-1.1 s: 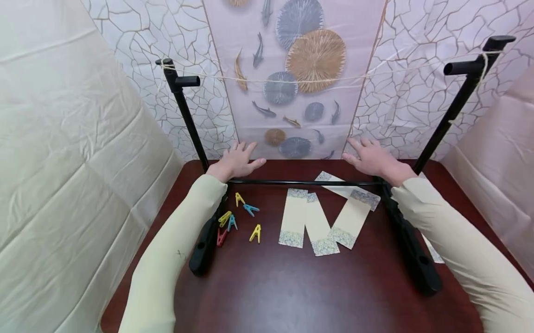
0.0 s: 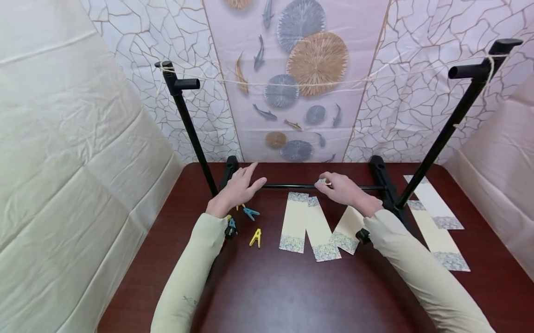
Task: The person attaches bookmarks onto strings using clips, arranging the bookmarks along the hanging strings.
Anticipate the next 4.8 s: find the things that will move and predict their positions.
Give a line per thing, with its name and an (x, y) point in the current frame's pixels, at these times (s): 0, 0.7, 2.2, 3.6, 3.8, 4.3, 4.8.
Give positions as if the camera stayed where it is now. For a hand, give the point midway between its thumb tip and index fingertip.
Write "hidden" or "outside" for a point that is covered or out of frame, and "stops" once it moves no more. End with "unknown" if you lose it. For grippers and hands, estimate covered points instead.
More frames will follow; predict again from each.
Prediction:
cream bookmark with patterned ends: (295, 223) (295, 223) (292, 228) (289, 216) (287, 211) (280, 203) (270, 194)
yellow clip: (256, 238) (256, 238) (257, 230) (262, 195) (261, 191) (257, 175) (245, 152)
left hand: (266, 171) (270, 195) (258, 229) (268, 190) (270, 184) (265, 168) (255, 147)
right hand: (322, 181) (310, 194) (312, 204) (306, 183) (304, 179) (296, 168) (285, 157)

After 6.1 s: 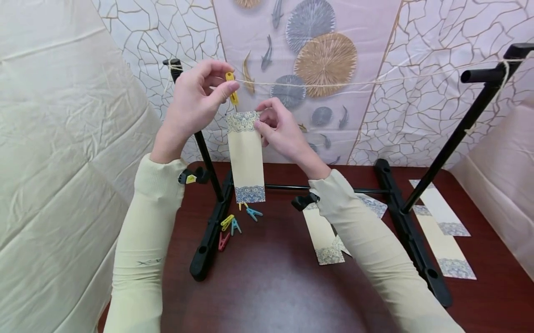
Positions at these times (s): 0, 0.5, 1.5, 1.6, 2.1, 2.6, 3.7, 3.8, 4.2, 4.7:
cream bookmark with patterned ends: (247, 158) (233, 146) (227, 135) (227, 135) (226, 135) (228, 134) (219, 126) stops
yellow clip: (232, 88) (218, 66) (205, 64) (205, 63) (204, 63) (203, 60) (208, 81) stops
left hand: (242, 81) (228, 57) (214, 49) (214, 49) (213, 46) (209, 45) (218, 67) (217, 67) (211, 64) (194, 67)
right hand: (261, 117) (247, 106) (239, 97) (240, 98) (238, 96) (239, 98) (231, 88) (230, 90) (247, 100) (269, 126)

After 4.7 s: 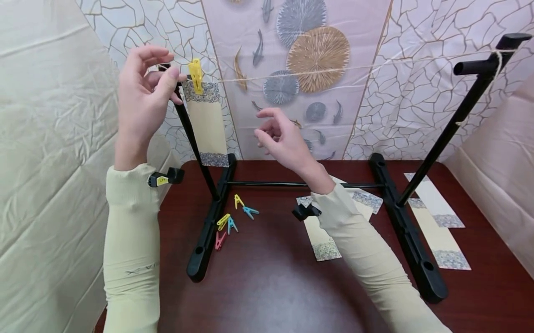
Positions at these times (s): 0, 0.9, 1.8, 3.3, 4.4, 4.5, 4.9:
cream bookmark with patterned ends: (318, 230) (318, 230) (317, 229) (315, 230) (309, 214) (308, 211) (305, 206)
blue clip: (249, 212) (249, 212) (249, 212) (255, 212) (268, 193) stops
left hand: (181, 64) (225, 143) (260, 191) (264, 216) (277, 195) (278, 194) (276, 187)
right hand: (262, 124) (296, 171) (311, 198) (317, 211) (311, 194) (312, 191) (312, 187)

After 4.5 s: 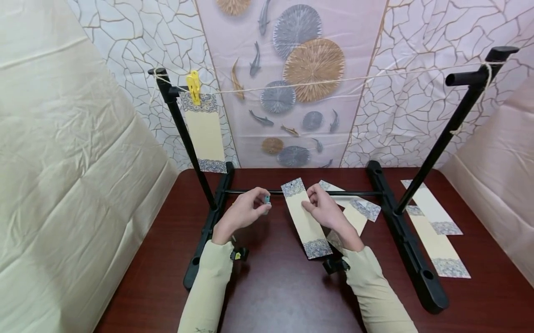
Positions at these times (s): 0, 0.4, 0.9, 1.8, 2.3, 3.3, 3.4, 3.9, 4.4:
cream bookmark with patterned ends: (305, 219) (302, 214) (293, 206) (282, 184) (277, 173) (256, 144) (254, 142) (249, 139) (245, 135)
blue clip: (267, 199) (267, 197) (260, 177) (250, 150) (244, 125) (231, 82) (230, 80) (228, 82) (231, 90)
left hand: (275, 201) (274, 195) (265, 175) (250, 148) (242, 125) (226, 75) (226, 73) (227, 75) (234, 81)
right hand: (310, 199) (310, 195) (301, 189) (289, 169) (285, 158) (269, 131) (268, 129) (262, 124) (258, 122)

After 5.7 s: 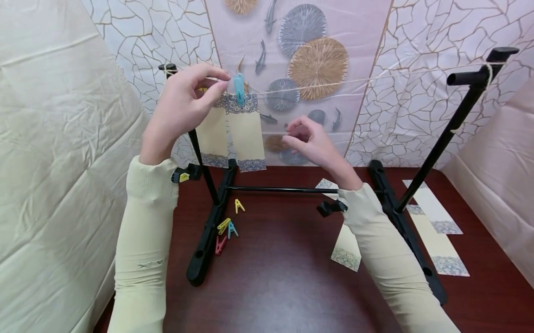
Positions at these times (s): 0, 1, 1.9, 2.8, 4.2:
left hand: (234, 85) (235, 140) (249, 184) (247, 203) (251, 210)
right hand: (291, 136) (328, 181) (352, 204) (358, 209) (357, 210)

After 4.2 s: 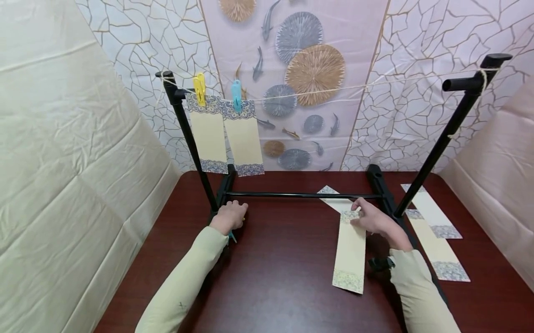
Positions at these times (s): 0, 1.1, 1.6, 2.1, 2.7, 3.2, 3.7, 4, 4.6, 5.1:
cream bookmark with patterned ends: (350, 251) (351, 232) (344, 224) (335, 216) (325, 207) (313, 192) (308, 184) (301, 176) (287, 164) (282, 155)
yellow clip: hidden (259, 202) (264, 200) (267, 190) (270, 170) (268, 149) (266, 130) (266, 117) (269, 96) (268, 86)
left hand: (249, 215) (269, 203) (279, 200) (282, 190) (279, 169) (276, 148) (273, 128) (272, 112) (275, 89) (273, 76)
right hand: (355, 214) (348, 192) (340, 182) (334, 172) (325, 165) (322, 152) (318, 144) (312, 136) (299, 122) (294, 113)

